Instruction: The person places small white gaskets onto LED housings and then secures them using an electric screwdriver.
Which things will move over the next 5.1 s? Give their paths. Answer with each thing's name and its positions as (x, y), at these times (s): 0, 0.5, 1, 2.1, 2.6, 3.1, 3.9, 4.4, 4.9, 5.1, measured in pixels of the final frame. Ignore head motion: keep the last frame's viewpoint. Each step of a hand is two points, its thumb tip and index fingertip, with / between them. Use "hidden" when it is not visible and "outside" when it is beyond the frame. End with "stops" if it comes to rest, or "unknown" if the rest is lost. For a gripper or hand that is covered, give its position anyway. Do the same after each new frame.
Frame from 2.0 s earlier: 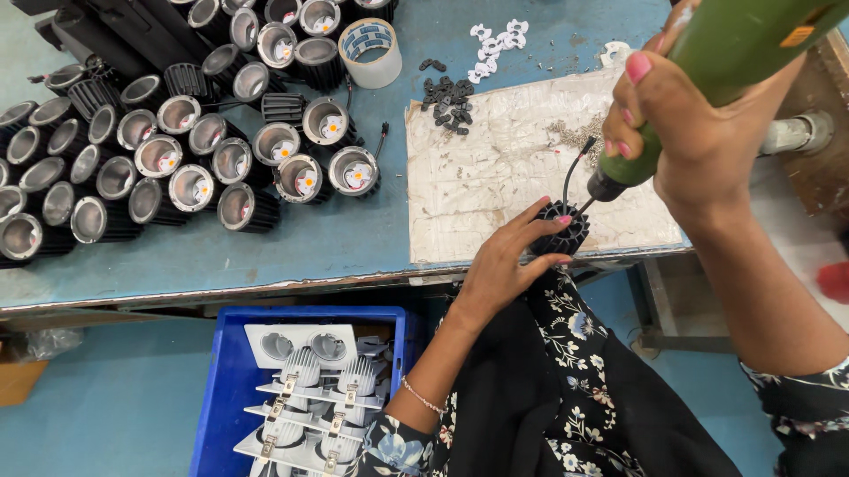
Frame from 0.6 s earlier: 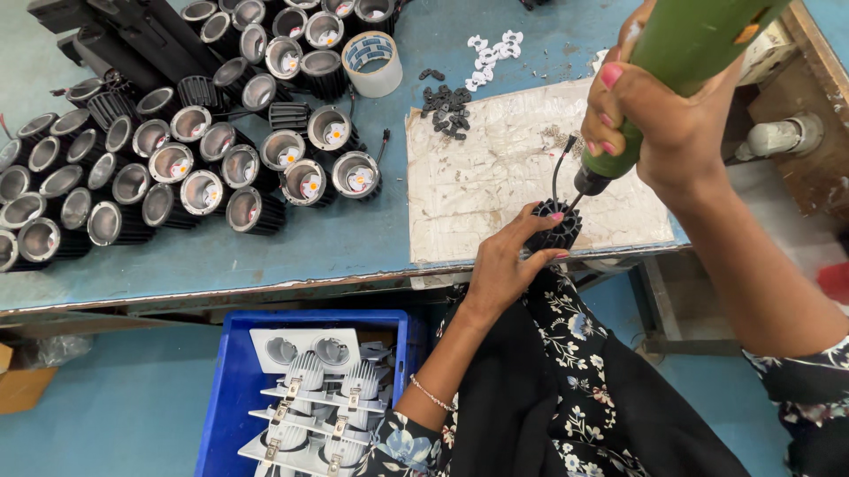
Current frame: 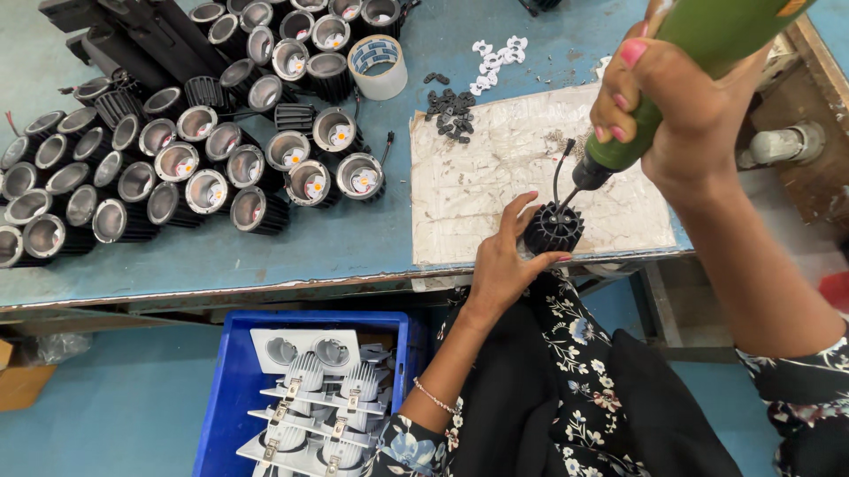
green electric screwdriver: (670, 73) (659, 74) (643, 76) (685, 73) (679, 75) (669, 81) (657, 70) (655, 74) (656, 74) (645, 75)
right hand: (637, 49)/(647, 57) (616, 54)/(635, 53) (600, 101)/(608, 61) (655, 65)/(667, 53) (648, 72)/(658, 53) (647, 118)/(636, 80) (622, 92)/(626, 73) (631, 95)/(629, 60) (616, 89)/(631, 58) (587, 60)/(619, 56)

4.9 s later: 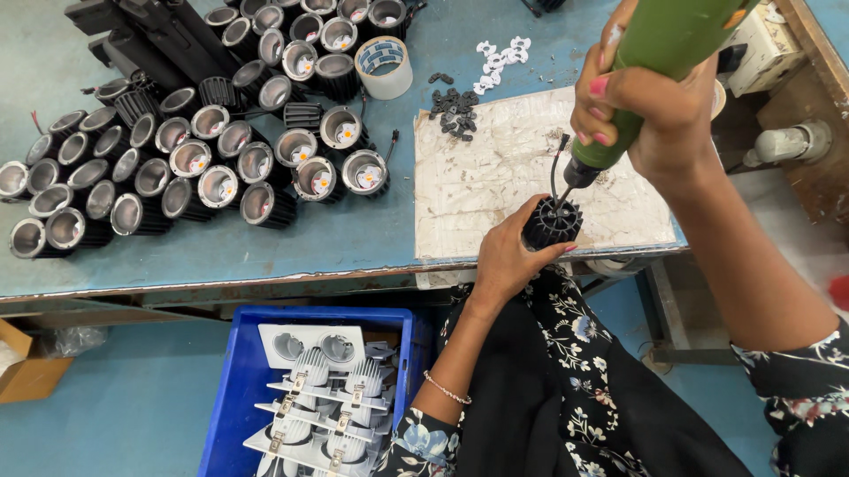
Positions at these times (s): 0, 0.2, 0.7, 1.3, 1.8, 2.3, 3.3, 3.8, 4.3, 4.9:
green electric screwdriver: (643, 69) (633, 70) (613, 73) (750, 23) stops
black finned LED housing: (552, 224) (552, 226) (551, 227) (473, 198) (420, 151) (375, 110) stops
black finned LED housing: hidden hidden hidden outside outside outside (545, 52) (534, 245) (533, 231) (553, 246)
left hand: (575, 248)/(545, 196) (574, 248)/(543, 195) (575, 249)/(544, 200) (499, 216)/(458, 170) (383, 113)/(395, 94) (453, 80)/(448, 29) (574, 80)/(518, 31) (530, 244)/(529, 213) (541, 252)/(522, 197) (567, 280)/(551, 229)
right hand: (605, 83)/(619, 53) (577, 56)/(608, 52) (562, 75)/(604, 52) (658, 160)/(729, 127) (568, 194)/(597, 162) (560, 196)/(582, 168) (572, 190)/(587, 163) (563, 278)/(576, 256) (561, 301)/(565, 288) (574, 248)/(582, 237)

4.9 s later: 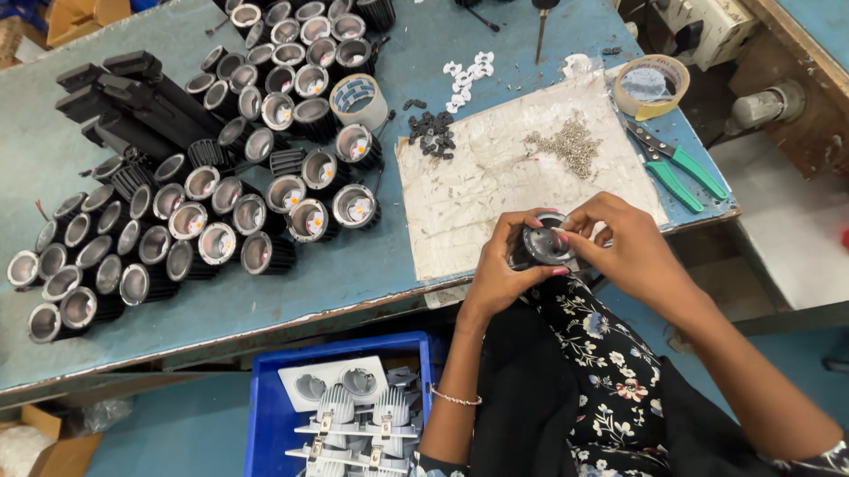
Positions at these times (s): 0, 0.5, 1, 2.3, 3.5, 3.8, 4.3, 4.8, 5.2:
black finned LED housing: (541, 241) (539, 243) (540, 241) (524, 224) stops
left hand: (562, 271)/(538, 226) (554, 271)/(546, 234) (541, 244)/(545, 237) (525, 227)/(532, 225) stops
right hand: (562, 240)/(568, 228) (555, 237)/(546, 228) (569, 231)/(567, 217) (543, 226)/(541, 219) (660, 95)/(660, 86) (660, 83)/(659, 81) (677, 85)/(666, 86) (672, 85)/(666, 88) (670, 82)/(670, 87)

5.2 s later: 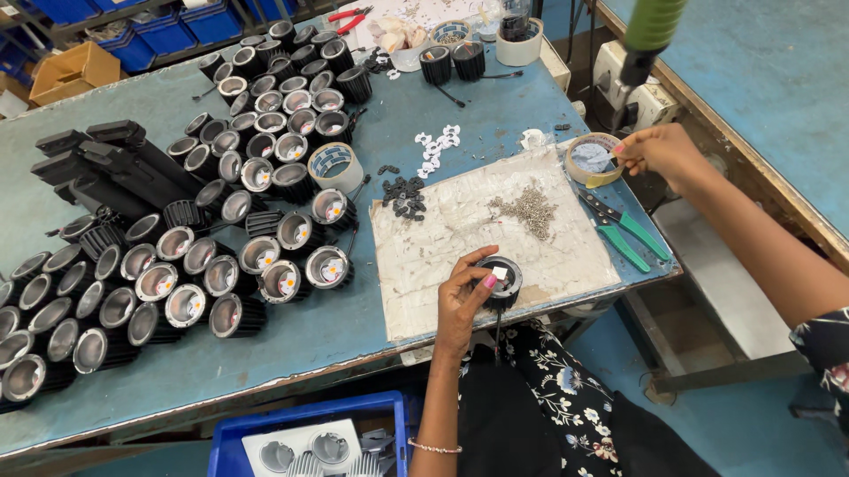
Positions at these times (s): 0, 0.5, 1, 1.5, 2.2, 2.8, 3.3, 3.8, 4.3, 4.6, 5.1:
thin paste applicator stick: (605, 159) (548, 215) (518, 265) (513, 285) (519, 262) (525, 272) (521, 284) (545, 230) hidden hidden hidden
left hand: (494, 279)/(501, 281) (495, 280)/(503, 277) (495, 284)/(506, 277) (496, 283)/(506, 276) (501, 284)/(509, 276) (502, 284)/(509, 276) (498, 284)/(507, 276) (500, 283)/(508, 276) (497, 283)/(505, 279) (518, 300)/(512, 277) (525, 314)/(494, 287)
right hand: (619, 152)/(619, 155) (564, 213)/(563, 215) (536, 266)/(535, 257) (535, 307)/(520, 293) (539, 262)/(535, 256) (548, 279)/(543, 270) (546, 293)/(538, 288) (572, 231)/(568, 228) (613, 173)/(622, 146) (545, 275)/(537, 262) (529, 291)/(528, 289)

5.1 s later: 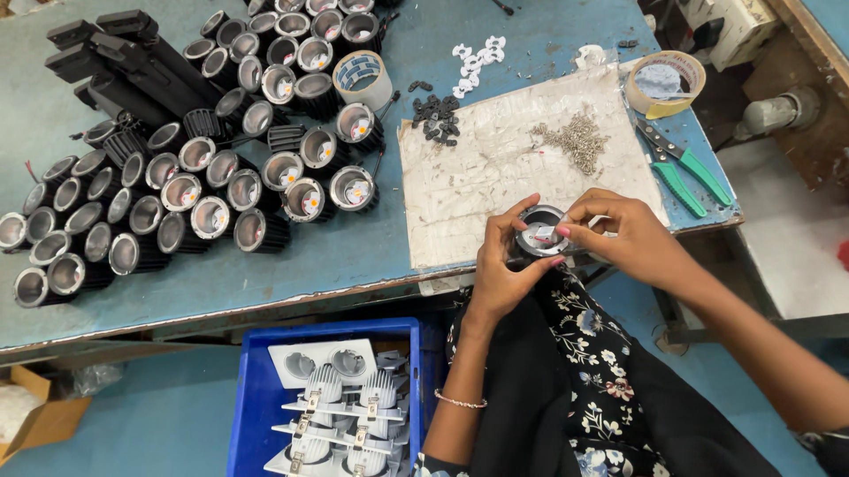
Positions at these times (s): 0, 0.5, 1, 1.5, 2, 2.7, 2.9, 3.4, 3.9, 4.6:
black finned LED housing: (540, 233) (539, 233) (536, 233) (536, 234) (540, 235) (569, 269) (569, 282) (566, 286) (554, 280) (538, 238)
left hand: (559, 258)/(527, 227) (555, 262)/(527, 229) (550, 261)/(527, 230) (549, 262)/(525, 239) (551, 269)/(541, 233) (571, 301)/(565, 265) (579, 319)/(569, 278) (564, 319)/(562, 275) (565, 321)/(551, 278) (542, 271)/(535, 241)
right hand: (565, 234)/(563, 232) (553, 233)/(565, 231) (551, 227)/(565, 229) (550, 231)/(553, 228) (552, 234)/(552, 233) (581, 293)/(572, 274) (598, 302)/(592, 278) (578, 299)/(566, 272) (591, 294)/(586, 274) (575, 260)/(550, 244)

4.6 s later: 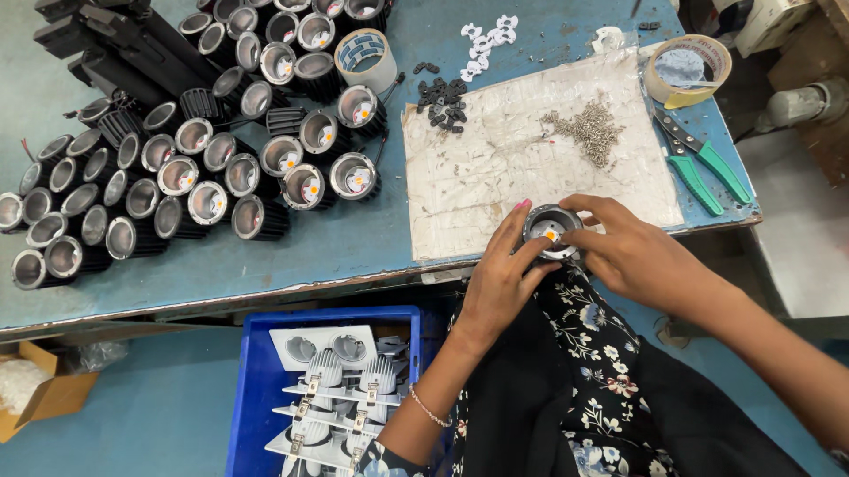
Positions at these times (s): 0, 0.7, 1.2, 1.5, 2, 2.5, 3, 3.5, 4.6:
small white gasket: hidden hidden hidden hidden hidden (505, 33) (507, 34) (552, 210) (547, 234)
right hand: (589, 257)/(564, 240) (585, 252)/(563, 237) (581, 257)/(567, 236) (581, 265)/(567, 234) (587, 266)/(568, 234) (536, 56)/(525, 51) (499, 51)/(507, 28) (562, 225)/(543, 179) (577, 184)/(578, 177)

